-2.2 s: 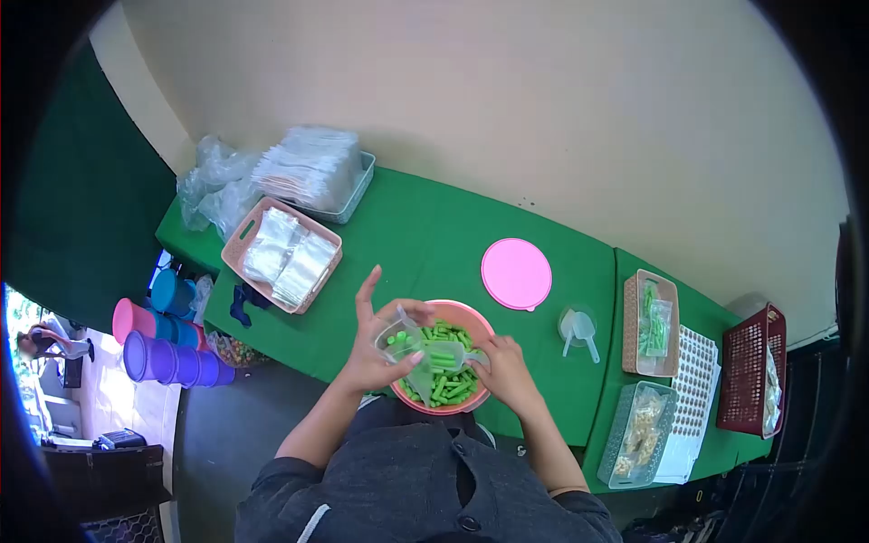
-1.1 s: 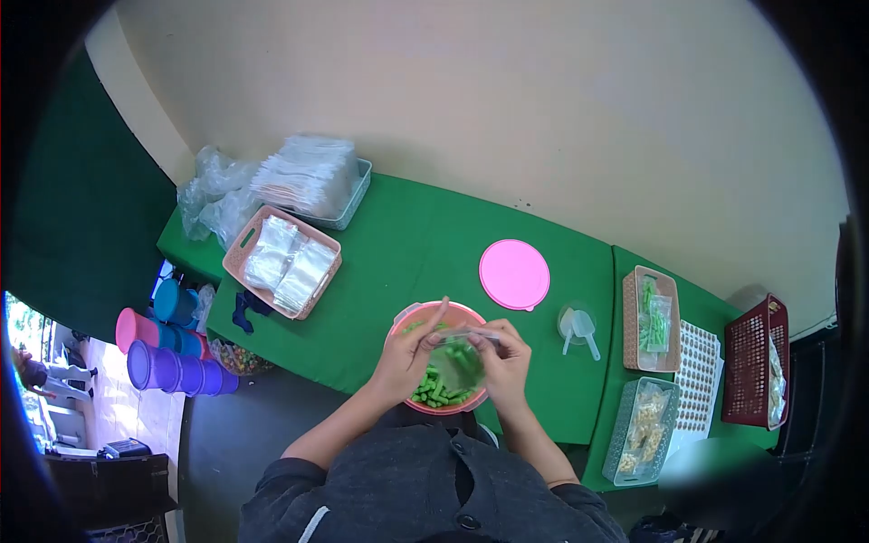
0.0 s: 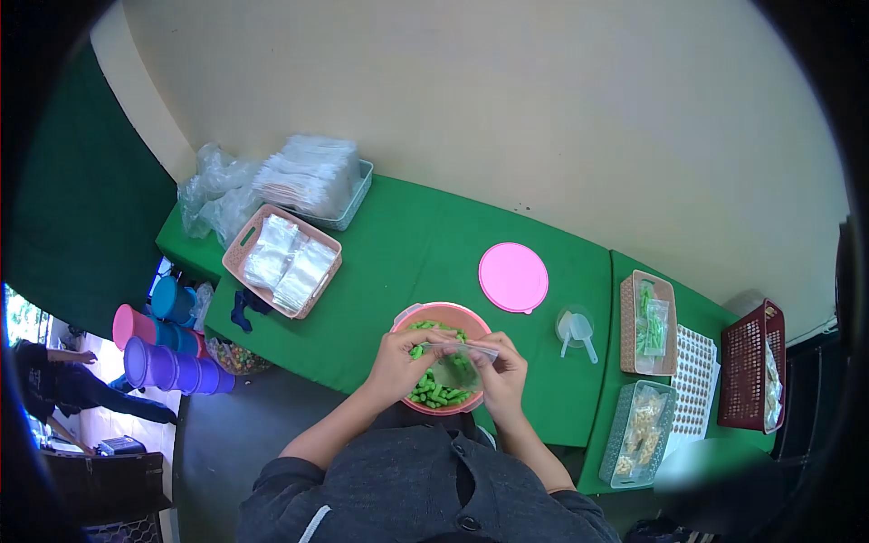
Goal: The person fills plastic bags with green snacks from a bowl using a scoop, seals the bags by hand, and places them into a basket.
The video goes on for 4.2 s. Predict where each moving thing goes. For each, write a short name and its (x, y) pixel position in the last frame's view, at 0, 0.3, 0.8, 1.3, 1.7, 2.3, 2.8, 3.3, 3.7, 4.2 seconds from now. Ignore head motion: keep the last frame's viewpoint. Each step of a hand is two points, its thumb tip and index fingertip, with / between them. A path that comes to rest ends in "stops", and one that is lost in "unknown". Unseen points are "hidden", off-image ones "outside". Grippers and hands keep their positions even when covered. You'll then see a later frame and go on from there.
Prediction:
clear plastic zip bag: (455, 364) (453, 369) (444, 381) (451, 373) (446, 375) (526, 372) (652, 326) stops
clear plastic zip bag: (306, 274) (306, 274) (306, 274) (306, 274) (306, 274) (306, 274) (306, 274) (306, 272) (309, 276) (275, 246)
left hand: (446, 349)/(451, 345) (442, 351)/(450, 351) (431, 347)/(430, 307) (444, 350)/(444, 348) (447, 351)/(448, 351) (395, 302)/(405, 305) (338, 284)/(348, 283) (306, 295)/(301, 287) (305, 289)/(291, 273) (276, 268)/(271, 261)
right hand: (470, 351)/(467, 344) (463, 356)/(462, 350) (476, 345)/(461, 354) (460, 359)/(462, 350) (462, 362)/(461, 353) (575, 362)/(566, 358) (654, 324)/(643, 326) (587, 344)/(588, 335) (571, 389)/(571, 378) (453, 393)/(456, 383)

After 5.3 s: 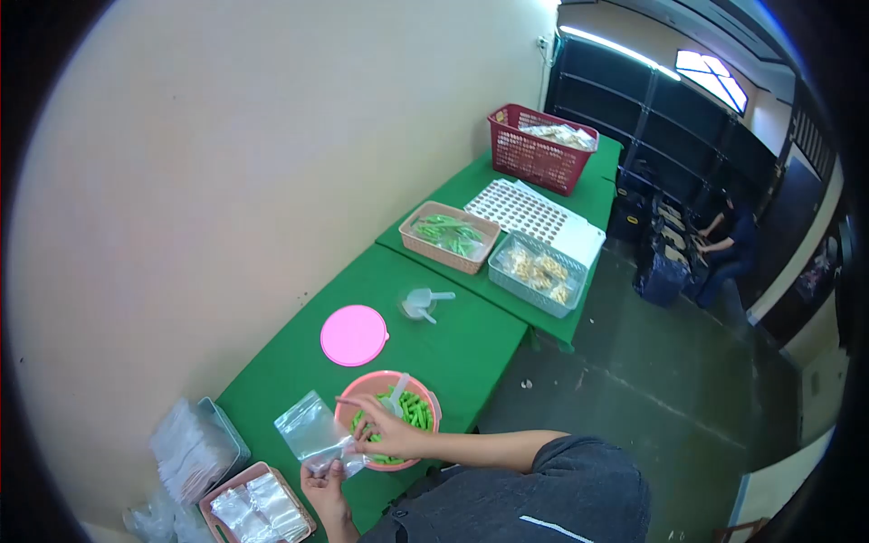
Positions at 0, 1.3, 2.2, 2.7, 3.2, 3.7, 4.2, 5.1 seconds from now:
clear plastic scoop: (394, 399) (394, 399) (394, 399) (394, 399) (394, 399) (388, 412) (411, 416) (381, 435)
clear plastic zip bag: (318, 434) (336, 464) (349, 474) (349, 470) (364, 466) (313, 491) (357, 482) (346, 482)
left hand: (338, 463)/(318, 452) (340, 467)/(310, 459) (372, 474)/(348, 461) (359, 479)/(320, 478) (382, 471)/(335, 461) (314, 482)/(288, 484) (363, 471)/(339, 468) (359, 473)/(336, 469)
right hand: (352, 447)/(338, 411) (343, 464)/(336, 449) (356, 471)/(333, 446) (335, 434)/(332, 447) (346, 438)/(342, 453) (390, 404)/(381, 393) (419, 412)/(413, 402) (379, 434)/(374, 427)

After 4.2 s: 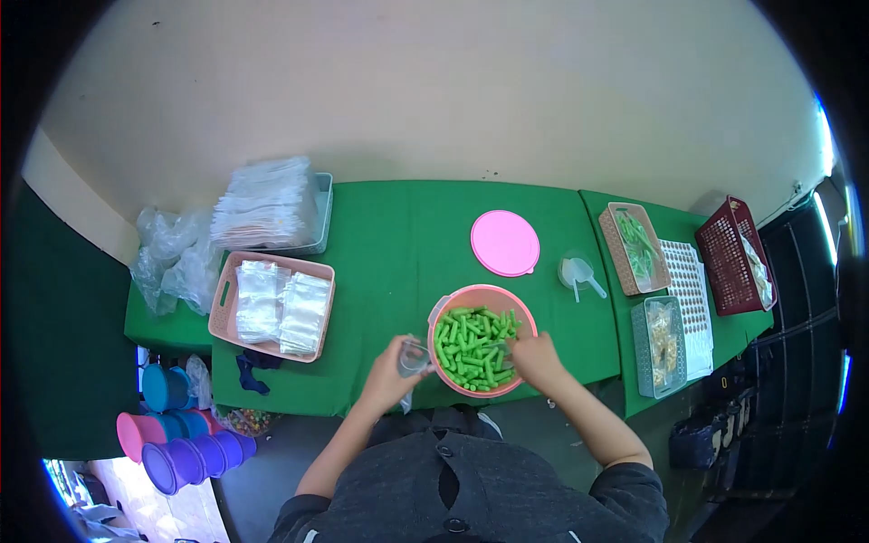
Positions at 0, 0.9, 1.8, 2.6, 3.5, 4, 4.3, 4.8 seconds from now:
clear plastic scoop: (500, 354) (473, 350) (495, 343) (505, 305) (457, 335) (499, 323) stops
clear plastic zip bag: (411, 367) (402, 359) (421, 343) (406, 323) (401, 328) (406, 325) (410, 330) (413, 337)
left hand: (431, 366)/(413, 344) (426, 364)/(408, 342) (452, 364)/(459, 322) (424, 329)/(403, 302) (417, 339)/(402, 310) (421, 330)/(405, 303) (424, 336)/(412, 307) (436, 351)/(434, 316)
right hand: (514, 360)/(517, 347) (475, 349)/(474, 338) (503, 346)/(503, 317) (527, 297)/(524, 292) (476, 321)/(468, 325) (528, 305)/(518, 307) (537, 310)/(526, 311) (548, 308)/(536, 308)

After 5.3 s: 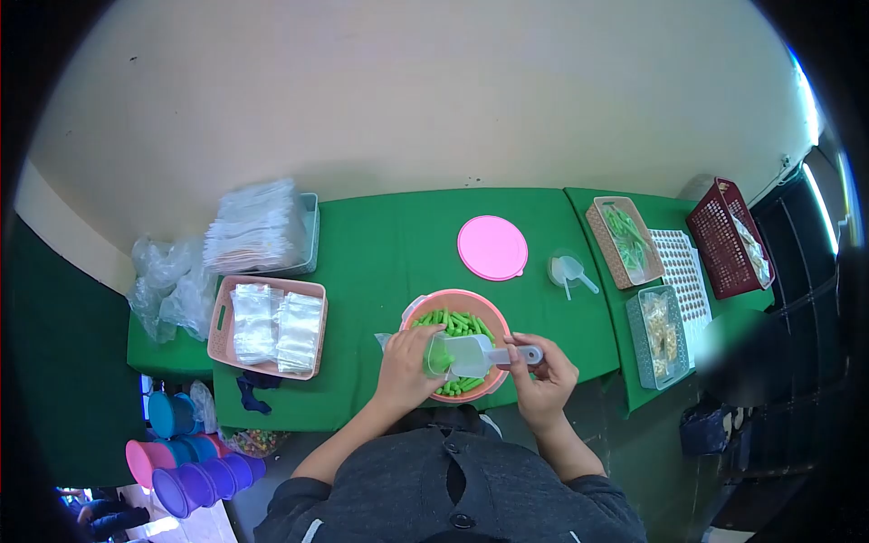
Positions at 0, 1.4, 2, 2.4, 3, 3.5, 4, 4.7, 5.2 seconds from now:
clear plastic scoop: (481, 356) (474, 337) (484, 338) (486, 334) (486, 329) (474, 339) (492, 358) (473, 348) (483, 345)
clear plastic zip bag: (424, 353) (364, 346) (424, 359) (426, 358) (428, 358) (395, 368) (436, 370) (416, 362) (442, 370)
left hand: (446, 373)/(441, 330) (368, 341)/(351, 295) (443, 378)/(441, 332) (446, 376)/(437, 330) (452, 375)/(438, 329) (378, 362)/(385, 307) (461, 385)/(448, 329) (405, 339)/(417, 331) (432, 356)/(432, 354)
right hand: (513, 350)/(517, 332) (505, 314)/(495, 321) (529, 313)/(518, 315) (533, 313)/(521, 315) (541, 311)/(527, 313) (519, 319)/(507, 322) (550, 353)/(545, 344) (495, 337)/(502, 317) (452, 360)/(452, 351)

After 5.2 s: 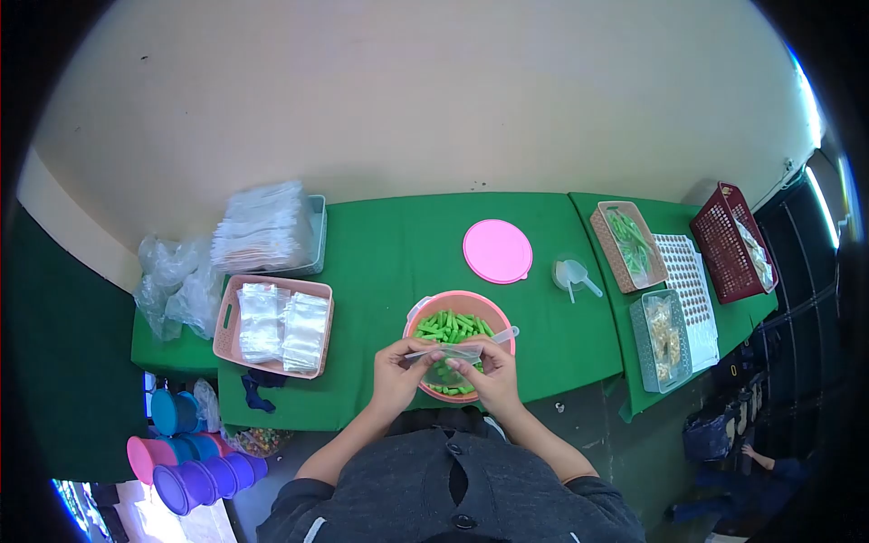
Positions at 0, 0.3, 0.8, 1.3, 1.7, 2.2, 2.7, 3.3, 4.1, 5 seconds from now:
clear plastic zip bag: (447, 368) (426, 367) (368, 422) (386, 436) (405, 402) (414, 393) (436, 398) (566, 260) (631, 243) (631, 243)
clear plastic zip bag: (306, 333) (306, 333) (306, 333) (306, 333) (306, 333) (306, 333) (306, 333) (306, 333) (302, 330) (403, 312)
left hand: (438, 354)/(437, 351) (410, 359)/(410, 357) (342, 439)/(341, 435) (351, 458)/(354, 448) (384, 435)/(381, 423) (396, 420)/(393, 410) (396, 405)/(403, 384) (317, 381)/(307, 367) (314, 367)/(291, 353) (392, 371)/(388, 371)
right hand: (456, 358)/(457, 349) (427, 367)/(427, 360) (353, 431)/(352, 428) (370, 441)/(374, 441) (395, 414)/(399, 409) (409, 396)/(408, 394) (429, 379)/(418, 379) (596, 283)/(602, 274) (589, 267)/(589, 258) (462, 328)/(451, 322)

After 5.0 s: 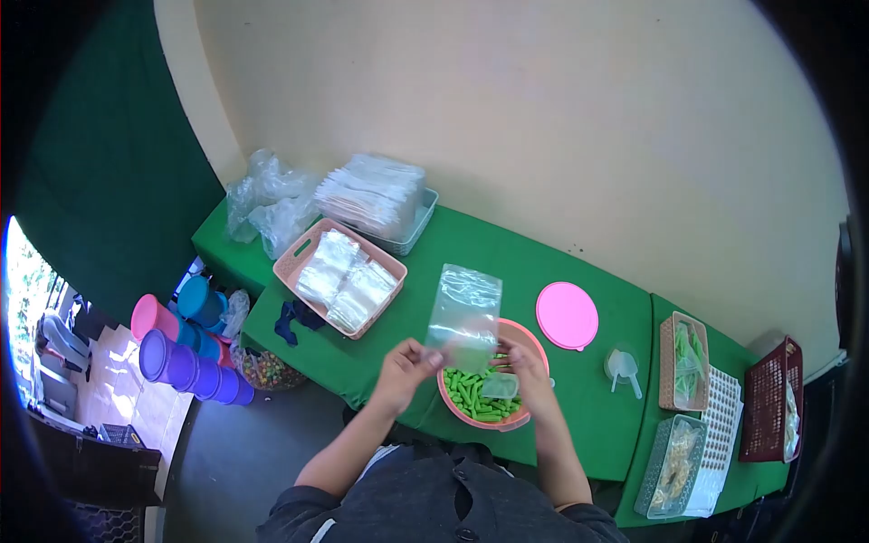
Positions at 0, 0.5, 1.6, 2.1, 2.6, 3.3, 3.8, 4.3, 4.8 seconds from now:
clear plastic scoop: (506, 387) (506, 387) (506, 387) (506, 387) (507, 378) (501, 344) (489, 351) (488, 366) (518, 348)
clear plastic zip bag: (463, 316) (448, 367) (465, 358) (466, 384) (407, 339) (437, 350) (436, 349) (437, 348) (427, 339)
left hand: (428, 355)/(423, 354) (445, 359)/(428, 342) (488, 373)/(493, 344) (504, 399)/(484, 355) (443, 342)/(413, 318) (454, 345)/(441, 323) (454, 347)/(442, 323) (456, 348)/(442, 324) (460, 355)/(466, 312)
right hand: (509, 350)/(501, 341) (498, 360)/(499, 353) (505, 357)/(503, 349) (494, 342)/(481, 351) (516, 375)/(521, 360) (525, 348)/(515, 328) (506, 360)/(504, 347) (497, 366)/(499, 366) (538, 346)/(535, 338)

